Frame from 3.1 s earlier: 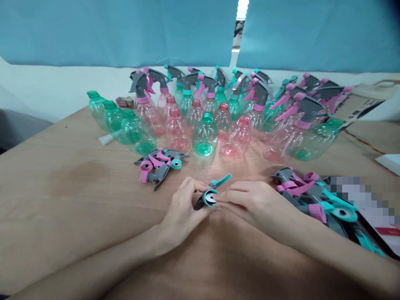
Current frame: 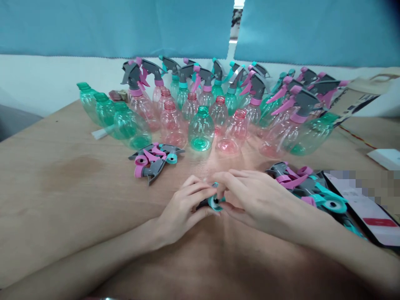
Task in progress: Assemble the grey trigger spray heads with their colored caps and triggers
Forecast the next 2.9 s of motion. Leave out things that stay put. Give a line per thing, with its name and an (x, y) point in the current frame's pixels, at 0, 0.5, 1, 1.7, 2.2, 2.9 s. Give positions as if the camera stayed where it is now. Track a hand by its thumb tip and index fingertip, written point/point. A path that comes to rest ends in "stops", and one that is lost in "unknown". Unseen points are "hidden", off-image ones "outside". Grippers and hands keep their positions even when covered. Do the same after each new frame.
grey spray head with teal cap and trigger: (211, 201) (210, 198) (209, 193) (208, 192) (211, 197) (321, 179)
white ring gasket: (214, 201) (213, 199) (212, 197) (210, 197) (213, 202) (313, 177)
left hand: (218, 210)/(222, 198) (214, 205)/(218, 198) (219, 211)/(215, 194) (219, 209)/(214, 191) (218, 211)/(219, 192) (309, 189)/(323, 173)
right hand: (222, 202)/(210, 186) (219, 206)/(216, 193) (213, 196)/(221, 182) (216, 196)/(219, 183) (218, 196)/(224, 189) unknown

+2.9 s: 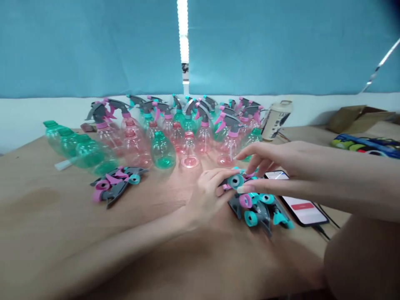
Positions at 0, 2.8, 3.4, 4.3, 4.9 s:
grey spray head with teal cap and trigger: (235, 181) (245, 199) stops
grey spray head with pink cap and trigger: (109, 193) (111, 210) (164, 216) (163, 208) (158, 213)
white ring gasket: hidden (117, 210) (137, 211) (167, 212) hidden
left hand: (236, 191)/(239, 177) (107, 223)/(113, 204) (171, 222)/(177, 210) (169, 215)/(172, 209) (170, 217)/(169, 215)

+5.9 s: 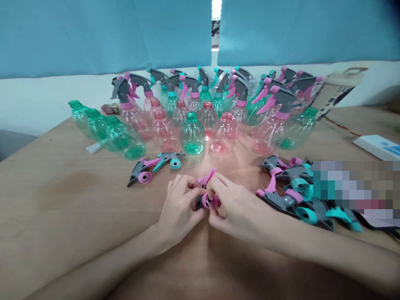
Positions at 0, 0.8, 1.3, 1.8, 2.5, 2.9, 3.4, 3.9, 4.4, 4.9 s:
white ring gasket: hidden hidden (214, 185) (208, 196) (206, 196) (207, 200) stops
left hand: (203, 200)/(206, 198) (198, 195)/(199, 193) (208, 196)/(208, 191) (209, 199)/(211, 192) (209, 200)/(211, 194) (212, 203)/(210, 199) (209, 201)/(206, 204) (210, 204)/(207, 204) (208, 201)/(207, 197) (209, 201)/(205, 198)
right hand: (219, 208)/(214, 204) (219, 204)/(211, 207) (224, 183)/(234, 176) (217, 193)/(221, 192) (213, 196)/(212, 193) (215, 197)/(213, 198) (215, 200)/(213, 203) (213, 202)/(215, 204) (217, 201)/(217, 202) (218, 204)/(210, 201)

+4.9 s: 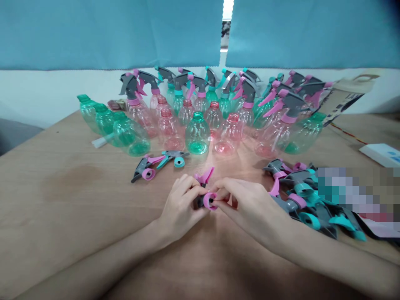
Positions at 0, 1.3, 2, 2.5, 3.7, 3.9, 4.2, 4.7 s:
grey spray head with pink cap and trigger: (207, 197) (205, 193) (209, 197) (230, 199) (309, 194) (308, 194) (306, 195) (303, 196)
grey spray head with teal cap and trigger: (176, 158) (176, 158) (176, 158) (176, 158) (180, 161) (180, 160) (180, 160) (184, 195)
white ring gasket: (211, 201) (204, 196) (209, 198) (231, 200) hidden hidden hidden hidden
white ring gasket: (179, 162) (179, 162) (179, 162) (179, 162) (180, 162) (181, 162) (182, 161) (184, 187)
left hand: (213, 201)/(208, 197) (209, 198)/(208, 198) (214, 208)/(204, 185) (214, 216)/(214, 185) (178, 165)/(183, 159) (176, 166)/(189, 160) (177, 160)/(187, 158) (190, 193)/(189, 179)
right hand: (222, 203)/(214, 200) (211, 203)/(210, 204) (205, 211)/(204, 196) (223, 211)/(227, 199) (308, 203)/(297, 191) (281, 200)/(274, 194) (236, 198)/(230, 190) (191, 201)/(189, 183)

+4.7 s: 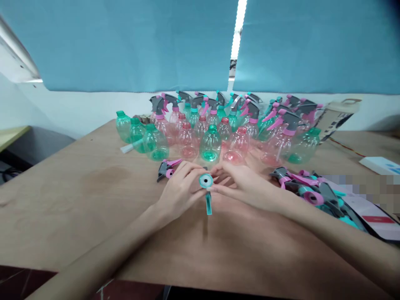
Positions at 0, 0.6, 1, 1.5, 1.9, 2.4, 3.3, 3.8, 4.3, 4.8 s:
right hand: (213, 189)/(210, 177) (206, 187)/(199, 171) (204, 191)/(198, 171) (205, 190)/(198, 170) (208, 193)/(198, 172) (208, 194)/(198, 178) (208, 192)/(199, 181) (212, 191)/(201, 177) (212, 186)/(209, 178) (214, 188)/(210, 191)

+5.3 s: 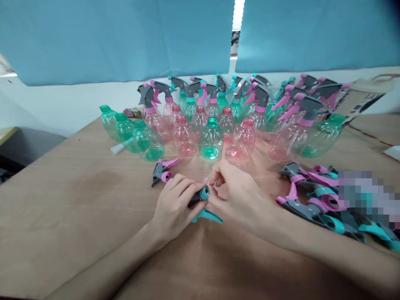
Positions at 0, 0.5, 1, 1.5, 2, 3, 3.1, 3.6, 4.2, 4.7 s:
grey spray head with teal cap and trigger: (201, 198) (202, 193) (202, 196) (202, 198) (207, 198) (206, 203) (205, 204) (206, 196) (210, 202) (210, 205)
white ring gasket: hidden (204, 188) (206, 191) hidden hidden hidden hidden (220, 184) (213, 197) (213, 200)
left hand: (206, 195)/(206, 185) (206, 194)/(208, 181) (205, 195)/(207, 184) (205, 195)/(206, 191) (207, 196)/(205, 194) (208, 197)/(209, 196) (208, 198)/(209, 199) (210, 197)/(210, 186) (215, 203)/(216, 188) (217, 205)/(212, 192)
right hand: (219, 188)/(215, 186) (213, 192)/(216, 186) (213, 194)/(214, 187) (214, 201)/(214, 192) (217, 202)/(215, 192) (226, 202)/(214, 203) (228, 206)/(211, 206) (227, 186)/(229, 181) (220, 187)/(225, 186) (222, 196)/(218, 196)

